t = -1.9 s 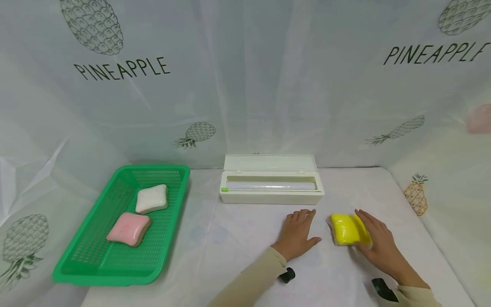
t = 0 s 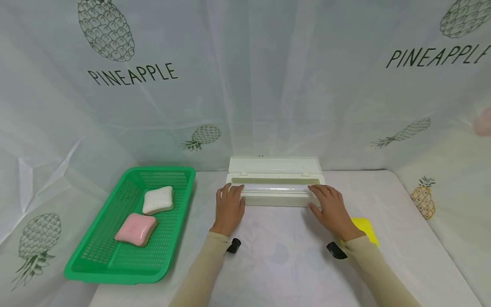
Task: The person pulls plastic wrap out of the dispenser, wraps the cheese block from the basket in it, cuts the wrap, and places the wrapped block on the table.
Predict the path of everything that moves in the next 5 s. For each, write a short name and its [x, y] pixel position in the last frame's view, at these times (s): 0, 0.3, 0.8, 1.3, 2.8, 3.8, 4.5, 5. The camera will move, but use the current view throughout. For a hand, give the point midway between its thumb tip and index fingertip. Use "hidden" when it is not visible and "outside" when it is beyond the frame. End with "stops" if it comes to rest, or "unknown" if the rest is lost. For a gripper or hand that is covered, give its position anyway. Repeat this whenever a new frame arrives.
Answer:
clear plastic wrap: [276, 188] [276, 188] [276, 189] [277, 188] [274, 188] [275, 184] [275, 181] [274, 178]
left hand: [245, 193] [245, 192] [245, 190] [244, 188] [238, 187] [235, 180] [233, 172] [230, 167]
right hand: [313, 198] [312, 197] [309, 195] [314, 189] [314, 189] [319, 182] [323, 175] [326, 169]

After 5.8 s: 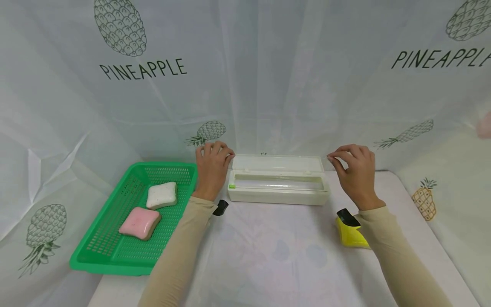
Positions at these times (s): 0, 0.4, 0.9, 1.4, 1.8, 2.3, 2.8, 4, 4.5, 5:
clear plastic wrap: [279, 171] [280, 168] [281, 165] [282, 162] [282, 160] [283, 156] [283, 154] [285, 147] [285, 162] [282, 220]
left hand: [233, 154] [232, 149] [231, 142] [231, 135] [230, 131] [229, 125] [229, 119] [226, 105] [224, 143] [234, 253]
right hand: [334, 157] [336, 152] [340, 144] [344, 138] [346, 132] [350, 125] [354, 119] [364, 103] [362, 147] [341, 257]

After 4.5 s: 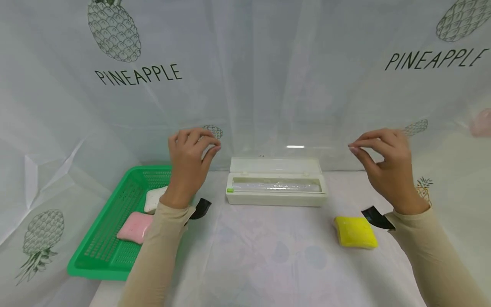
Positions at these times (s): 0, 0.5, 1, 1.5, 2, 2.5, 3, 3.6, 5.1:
pink cheese block: [135, 228] [135, 228] [135, 228] [135, 228] [135, 228] [135, 228] [147, 225] [147, 226] [154, 218]
clear plastic wrap: [281, 164] [280, 222] [277, 244] [277, 247] stops
left hand: [220, 147] [232, 256] [229, 303] [227, 306] [221, 273] [173, 222] [149, 225] [145, 227] [150, 220]
right hand: [357, 148] [339, 258] outside outside stops

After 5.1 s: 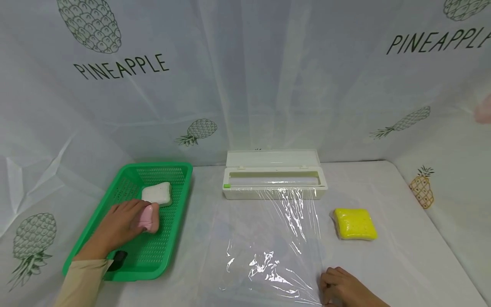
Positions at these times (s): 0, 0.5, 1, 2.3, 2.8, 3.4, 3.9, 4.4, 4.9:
pink cheese block: [147, 217] [160, 208] [195, 206] [250, 235] [263, 246] [274, 255] [275, 253] [270, 252] [270, 252]
left hand: [144, 219] [156, 210] [193, 209] [253, 237] [267, 247] [281, 258] [285, 255] [257, 256] [234, 305]

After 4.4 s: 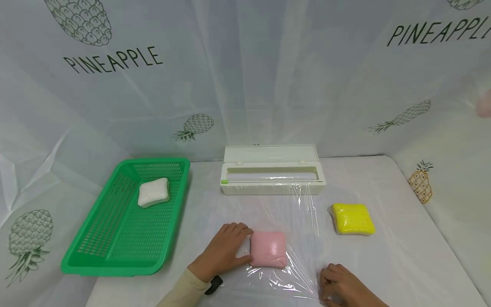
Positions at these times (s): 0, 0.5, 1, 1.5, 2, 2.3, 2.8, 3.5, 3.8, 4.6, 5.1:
pink cheese block: [269, 249] [269, 249] [269, 249] [269, 249] [269, 249] [269, 249] [268, 245] [268, 234] [270, 225] [267, 213] [265, 209]
clear plastic wrap: [272, 239] [271, 239] [272, 239] [272, 234] [272, 231] [272, 230] [273, 229] [272, 217] [272, 210] [271, 206] [272, 205]
left hand: [254, 252] [231, 300] [230, 294] [230, 264] [233, 250] [233, 250] [260, 263] [263, 240] [262, 229] [263, 217] [263, 211]
right hand: outside [323, 306] [323, 301] [322, 273] [319, 259] [320, 254] [280, 266] [279, 236] [278, 226] [276, 216] [275, 208]

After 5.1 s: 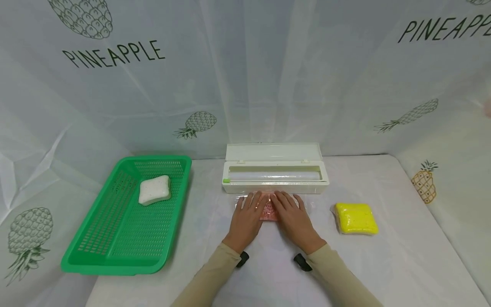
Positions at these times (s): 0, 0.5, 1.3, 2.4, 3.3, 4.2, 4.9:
small green cutter slider: [226, 180] [226, 180] [226, 180] [226, 180] [226, 180] [232, 179] [238, 179]
left hand: [265, 210] [265, 207] [233, 182] stops
right hand: [278, 207] [277, 206] [278, 204] [263, 202] [228, 183] [233, 181] [236, 181]

